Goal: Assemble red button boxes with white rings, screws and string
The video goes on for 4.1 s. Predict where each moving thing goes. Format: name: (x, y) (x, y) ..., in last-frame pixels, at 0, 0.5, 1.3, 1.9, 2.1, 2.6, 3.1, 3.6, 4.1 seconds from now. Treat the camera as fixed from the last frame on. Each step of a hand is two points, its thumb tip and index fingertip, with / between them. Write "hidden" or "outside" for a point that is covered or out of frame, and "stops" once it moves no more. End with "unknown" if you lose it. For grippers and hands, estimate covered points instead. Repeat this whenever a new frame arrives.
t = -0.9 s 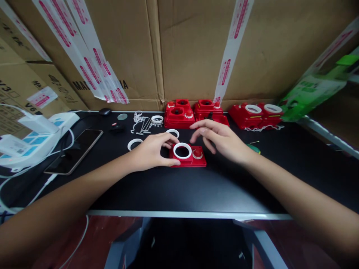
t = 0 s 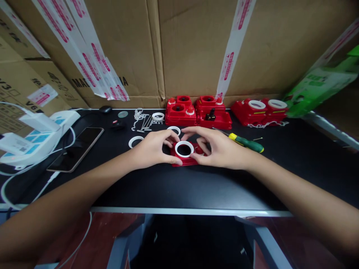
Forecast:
red box lid with round opening: (189, 155) (190, 155) (191, 162) (190, 160) (190, 159) (190, 163) (189, 163) (189, 164) (185, 161)
white plastic ring: (184, 149) (185, 149) (187, 155) (185, 153) (185, 153) (184, 156) (185, 158) (184, 160) (179, 156)
left hand: (183, 166)/(180, 144) (184, 166)/(181, 145) (185, 170)/(182, 149) (184, 168)/(180, 148) (184, 168)/(180, 148) (182, 170)/(179, 149) (184, 178)/(179, 152) (185, 174)/(184, 152) (184, 169)/(181, 149)
right hand: (189, 157)/(180, 134) (187, 160)/(179, 135) (194, 162)/(178, 139) (191, 164)/(182, 144) (189, 163)/(184, 147) (194, 163)/(182, 151) (192, 167)/(184, 153) (194, 176)/(184, 147) (190, 175)/(183, 154)

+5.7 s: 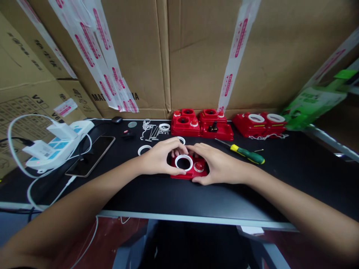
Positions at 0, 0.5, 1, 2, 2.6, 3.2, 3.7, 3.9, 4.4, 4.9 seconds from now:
red box lid with round opening: (190, 167) (191, 166) (193, 155) stops
white plastic ring: (183, 163) (189, 150) stops
red box base with switch: (217, 131) (217, 131) (216, 129) (189, 186) (193, 175) stops
left hand: (186, 175)/(186, 156) (185, 176)/(188, 156) (167, 147)/(174, 141) (146, 133)/(147, 133) (144, 133)/(147, 134) (144, 132)/(145, 131) (138, 126)/(138, 126) (139, 125)/(137, 126) (131, 135)/(130, 128) (126, 134)/(129, 131)
right hand: (194, 182)/(183, 151) (203, 157)/(198, 147) (223, 136)/(223, 135) (202, 204)/(210, 196) (205, 185)/(206, 179) (210, 137)/(212, 141) (208, 139)/(210, 144) (208, 138)/(210, 143) (204, 143)/(207, 148) (203, 146)/(207, 151)

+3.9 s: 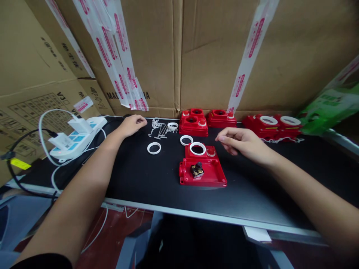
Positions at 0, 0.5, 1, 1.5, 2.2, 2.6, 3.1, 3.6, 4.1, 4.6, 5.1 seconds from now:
black round button with red label: (138, 129) (138, 129) (138, 129) (139, 128) (137, 128) (137, 128) (132, 123) (188, 146) (197, 163) (200, 164) (200, 165)
left hand: (148, 123)/(146, 124) (140, 132)/(140, 126) (136, 131)/(139, 128) (135, 133)/(141, 126) (133, 133)/(141, 129) (139, 133)/(141, 129) (133, 127)/(134, 121) (189, 146)/(192, 144) (196, 164)/(200, 159) (192, 164)/(189, 167) (187, 162)/(193, 159)
right hand: (217, 138)/(219, 143) (214, 142)/(216, 148) (212, 145)/(215, 151) (211, 148)/(213, 153) (211, 150)/(212, 155) (210, 150)/(211, 154) (210, 151)/(212, 156) (209, 151)/(209, 154) (210, 164)/(212, 165) (211, 176)/(220, 181) (214, 161)/(207, 151)

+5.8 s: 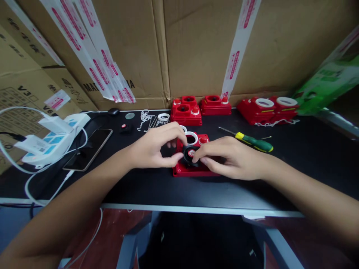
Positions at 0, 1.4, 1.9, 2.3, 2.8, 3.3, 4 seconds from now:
clear round disc: (130, 116) (130, 116) (130, 115) (128, 115) (143, 109) (184, 146) (192, 154)
left hand: (179, 153)/(185, 148) (126, 112)/(129, 111) (134, 118)/(131, 114) (133, 116)/(128, 111) (153, 117)/(153, 106) (184, 156)/(189, 142) (194, 163)/(196, 154)
right hand: (204, 162)/(195, 165) (205, 159)/(193, 160) (205, 158)/(194, 159) (205, 157)/(194, 159) (210, 150)/(199, 155) (210, 146)/(206, 151) (204, 146)/(199, 147)

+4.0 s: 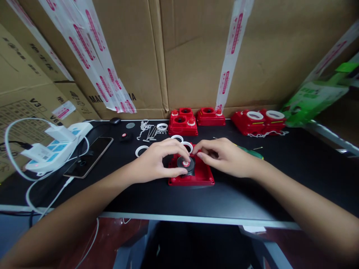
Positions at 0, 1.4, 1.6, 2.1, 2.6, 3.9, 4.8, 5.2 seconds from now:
red box lid with round opening: (191, 151) (191, 151) (191, 151) (190, 152) (191, 150) (217, 143) (196, 156) (193, 166)
white plastic ring: (187, 147) (187, 147) (187, 147) (185, 149) (187, 147) (214, 137) (194, 148) (186, 159)
black round button with red label: (186, 164) (186, 164) (186, 164) (186, 164) (186, 164) (186, 164) (186, 174) (186, 174)
left hand: (188, 173)/(190, 164) (189, 174)/(192, 161) (189, 174)/(191, 161) (174, 144)/(177, 141) (166, 147)/(165, 147) (187, 173)/(190, 158) (164, 190)/(181, 136) (177, 187)/(188, 140)
right hand: (198, 156)/(193, 157) (203, 142)/(201, 145) (199, 144)/(196, 146) (197, 152)/(194, 144) (200, 151)/(197, 148) (229, 141)/(224, 135) (216, 159)/(213, 153) (207, 169)/(206, 163)

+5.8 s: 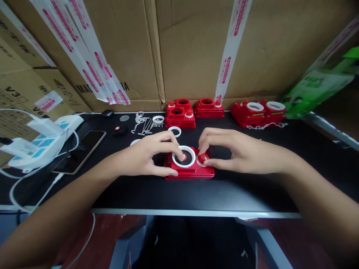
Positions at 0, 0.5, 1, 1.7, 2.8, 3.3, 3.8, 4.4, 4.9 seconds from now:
red box lid with round opening: (190, 164) (188, 164) (188, 163) (188, 155) stops
white plastic ring: (184, 156) (182, 157) (183, 156) (183, 149) stops
black round button with red label: (183, 158) (182, 150) stops
clear round disc: (183, 157) (183, 150) stops
left hand: (177, 174)/(182, 161) (178, 176)/(184, 149) (179, 176)/(181, 153) (179, 185)/(185, 136) (153, 146)/(160, 123) (151, 129)/(155, 129) (155, 132)/(158, 133) (154, 132)/(155, 135) (153, 132)/(154, 132)
right hand: (205, 166)/(203, 161) (204, 167)/(203, 161) (205, 164)/(201, 159) (244, 108)/(241, 112) (259, 137)/(254, 143) (234, 113)/(234, 116) (221, 122)/(219, 125) (217, 125)/(216, 128) (215, 127)/(215, 130)

